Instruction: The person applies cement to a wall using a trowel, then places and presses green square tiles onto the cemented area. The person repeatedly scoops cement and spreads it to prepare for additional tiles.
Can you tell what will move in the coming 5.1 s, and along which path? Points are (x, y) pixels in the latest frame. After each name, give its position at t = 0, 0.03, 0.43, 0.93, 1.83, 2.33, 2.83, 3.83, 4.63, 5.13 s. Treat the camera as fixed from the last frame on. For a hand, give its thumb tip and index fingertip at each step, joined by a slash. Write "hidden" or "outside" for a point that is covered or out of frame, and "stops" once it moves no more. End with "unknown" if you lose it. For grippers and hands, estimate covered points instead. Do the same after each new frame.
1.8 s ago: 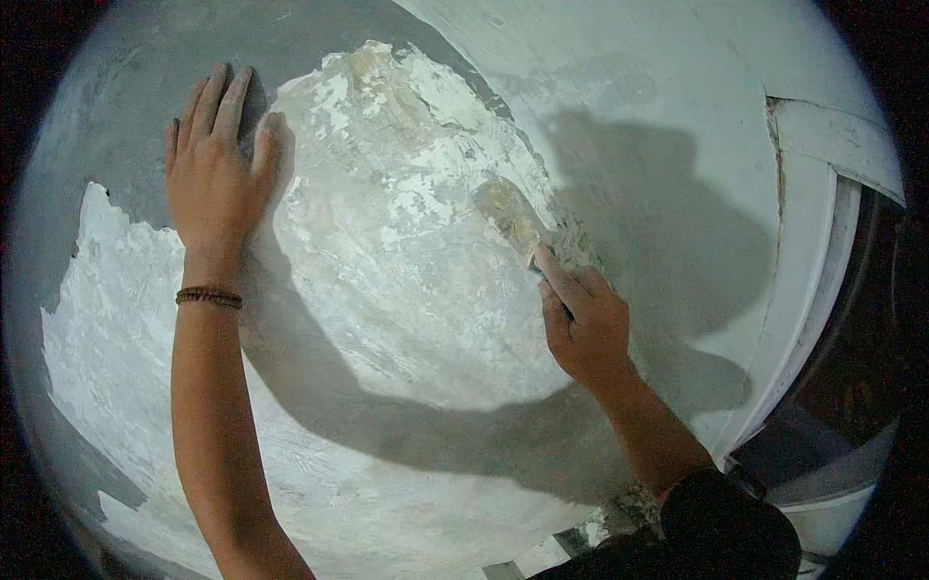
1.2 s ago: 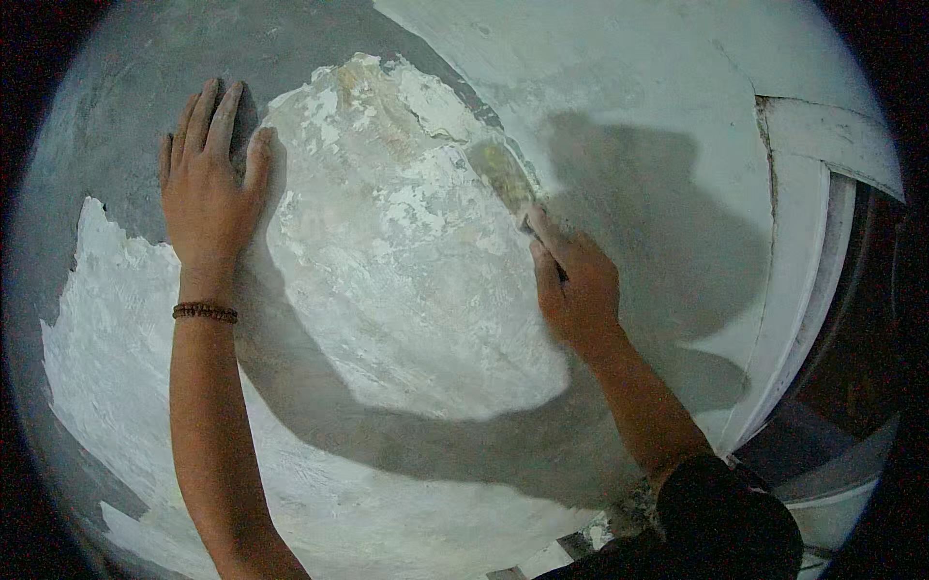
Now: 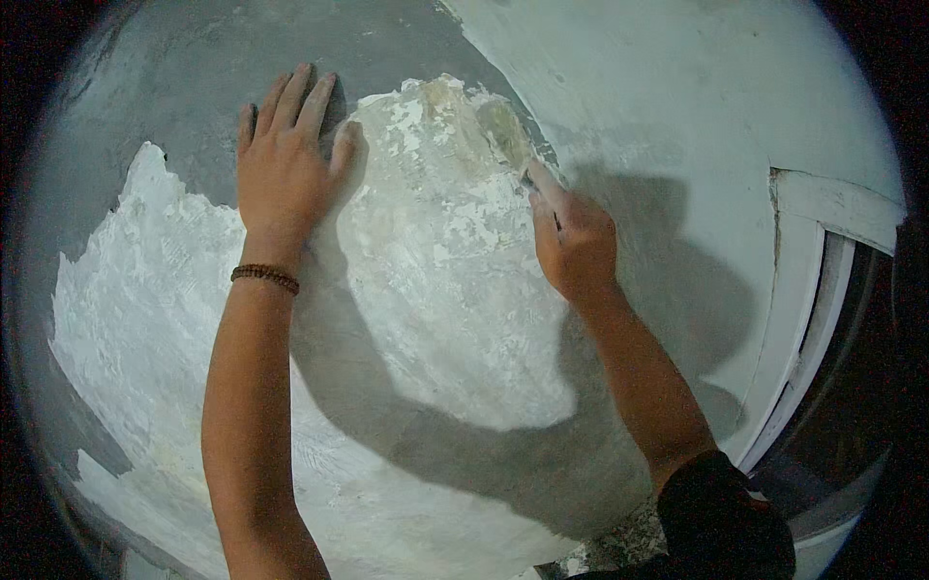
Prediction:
metal paint scraper: (523, 161) (522, 158) (512, 120) (580, 318) (662, 466) (651, 503) (597, 529) outside outside outside
left hand: (339, 124)/(325, 75) (339, 123)/(326, 74) (345, 121)/(327, 71) (361, 115)/(333, 64) (263, 241)/(218, 194) (387, 298)/(341, 249) outside outside unknown
right hand: (533, 203)/(536, 161) (533, 200)/(536, 158) (524, 163)/(528, 126) (593, 348)/(589, 316) (667, 483)/(667, 468) (649, 516)/(650, 496) (602, 542)/(594, 523) outside outside outside

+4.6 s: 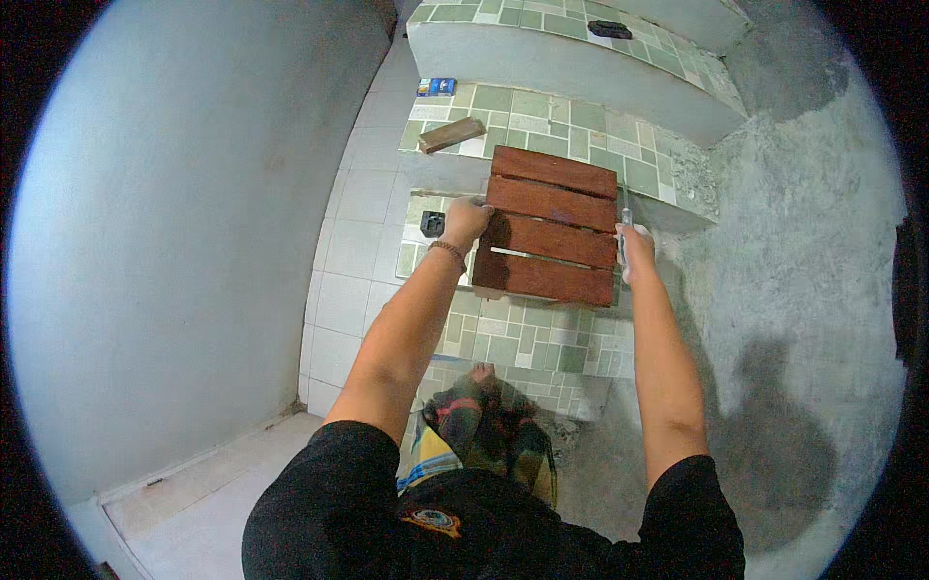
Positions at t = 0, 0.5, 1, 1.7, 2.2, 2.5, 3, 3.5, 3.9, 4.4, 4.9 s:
metal paint scraper: (626, 217) (618, 297) (550, 348) (486, 319) (491, 325) (488, 324) (514, 337) (613, 327) (675, 171) (658, 121) (656, 119)
small slatted wooden stool: (549, 228) (534, 300) (486, 371) (435, 335) (436, 340) (433, 338) (432, 339) (511, 261) stops
left hand: (490, 208)/(484, 209) (471, 303)/(465, 302) (435, 378)/(430, 383) (396, 336)/(395, 334) (392, 344)/(392, 341) (393, 343)/(390, 340) (381, 347)/(376, 345) (470, 246)/(466, 224) (566, 145)/(547, 129) (567, 152)/(549, 130) (533, 143)/(515, 119)
right hand: (618, 224)/(619, 230) (616, 303)/(617, 296) (561, 363)/(566, 358) (502, 339)/(506, 338) (492, 348)/(504, 348) (487, 347)/(502, 346) (508, 360)/(521, 359) (586, 347)/(600, 341) (634, 215)/(645, 204) (631, 188)/(642, 169) (590, 166)/(596, 148)

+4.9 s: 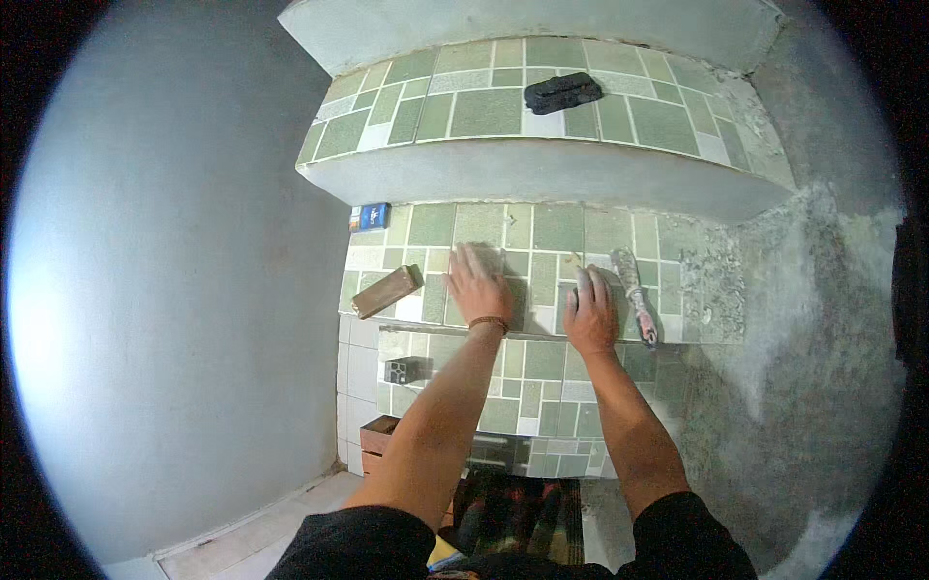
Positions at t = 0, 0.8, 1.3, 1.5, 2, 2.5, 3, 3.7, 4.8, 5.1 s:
metal paint scraper: (634, 296) (634, 296) (574, 266) (519, 242) (513, 260) stops
pile of plaster flakes: (714, 293) (714, 293) (714, 293) (714, 293) (714, 293) (714, 293) (723, 286) (728, 293) (738, 290) (743, 298)
left hand: (501, 270)/(477, 241) (486, 270)/(466, 247) (485, 268)/(463, 245) (483, 266)/(461, 247) (480, 266)/(458, 245) (477, 263)/(457, 243) (478, 262)/(456, 243) (623, 258)/(608, 221) stops
right hand: (574, 296)/(582, 270) (583, 264)/(599, 230) (564, 304)/(576, 277) (513, 276)/(520, 256) (584, 262)/(603, 226) (556, 282)/(581, 245) (645, 254)/(671, 231) (651, 281)/(678, 257) (671, 253)/(692, 229) (689, 253)/(713, 236)

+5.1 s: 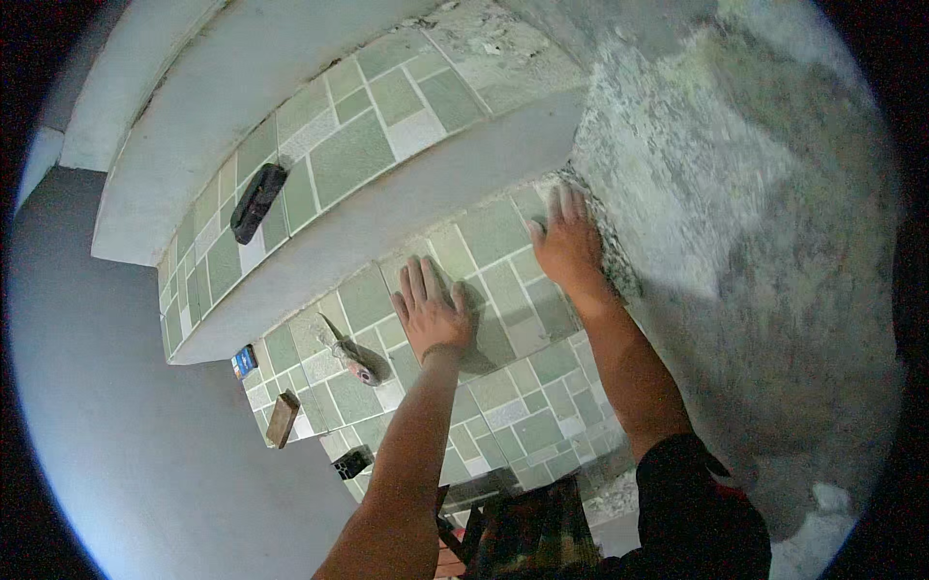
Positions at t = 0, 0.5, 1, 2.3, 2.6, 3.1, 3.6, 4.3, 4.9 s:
right hand: (529, 228)/(549, 190) (378, 279)/(354, 232) (397, 104)/(417, 60) (458, 41)/(469, 41) (456, 35)/(467, 36) (484, 51)/(490, 59) (451, 97)/(458, 57) (476, 288)/(482, 245) (524, 218)/(544, 185)

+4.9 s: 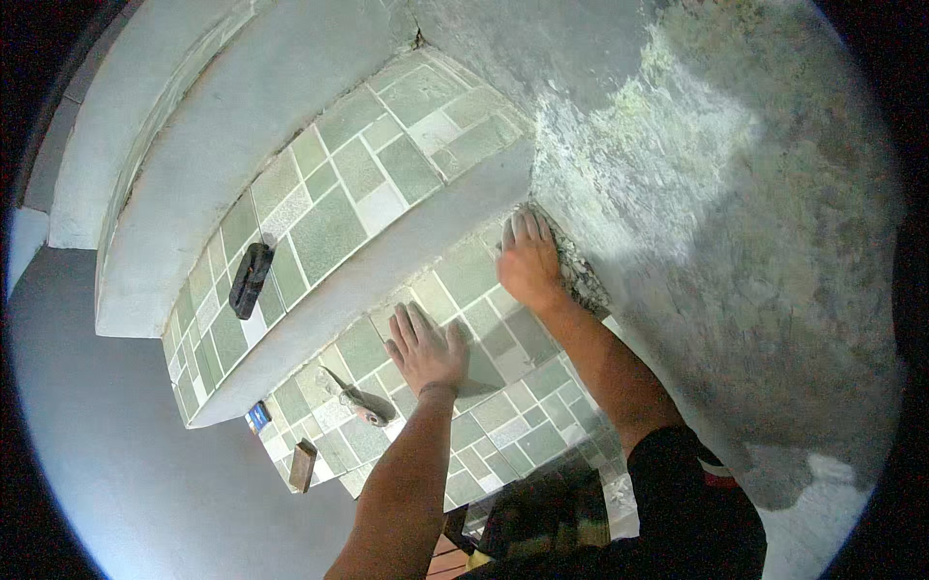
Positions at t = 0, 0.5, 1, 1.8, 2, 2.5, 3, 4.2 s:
pile of plaster flakes: (575, 270) (591, 284) (593, 313) (594, 351) stops
right hand: (497, 251)/(511, 217) (534, 260)/(545, 232) (567, 299)/(570, 271) (483, 320)/(495, 278) (534, 294)/(562, 251) (496, 253)/(518, 213) (500, 247)/(514, 208) outside

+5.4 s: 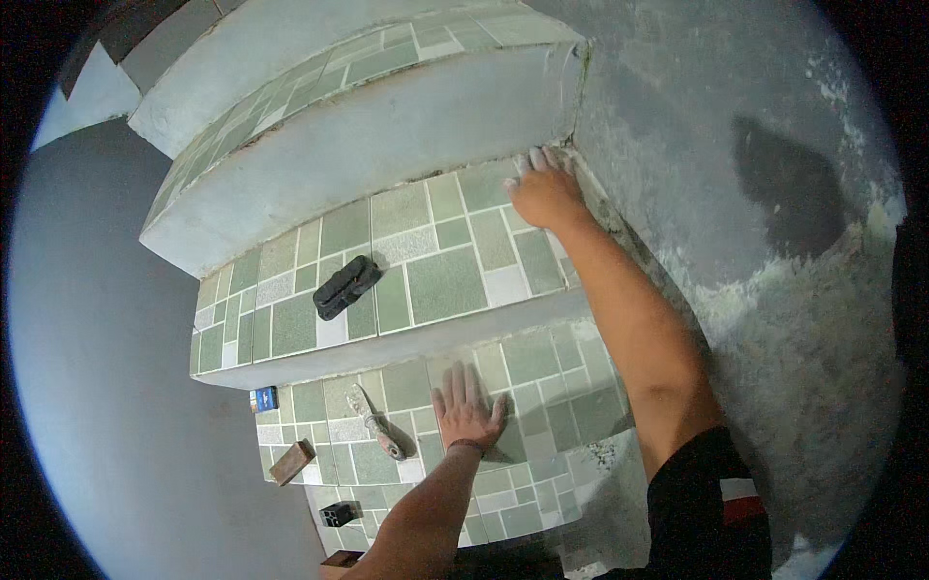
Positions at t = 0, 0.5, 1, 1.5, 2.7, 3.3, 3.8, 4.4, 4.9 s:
pile of plaster flakes: (602, 457) (602, 457) (602, 457) (602, 457) (599, 441) (595, 424) (593, 433) (597, 476) (613, 455)
left hand: (503, 398)/(467, 366) (497, 395)/(463, 363) (492, 390)/(458, 358) (488, 386)/(455, 355) unknown
right hand: (510, 177)/(527, 153) (566, 257)/(604, 217) (535, 354)/(559, 318) (558, 393)/(596, 363) (552, 463)/(571, 442) (583, 442)/(589, 427) (582, 455)/(592, 435) (543, 475)/(549, 459) (571, 451)/(586, 430)

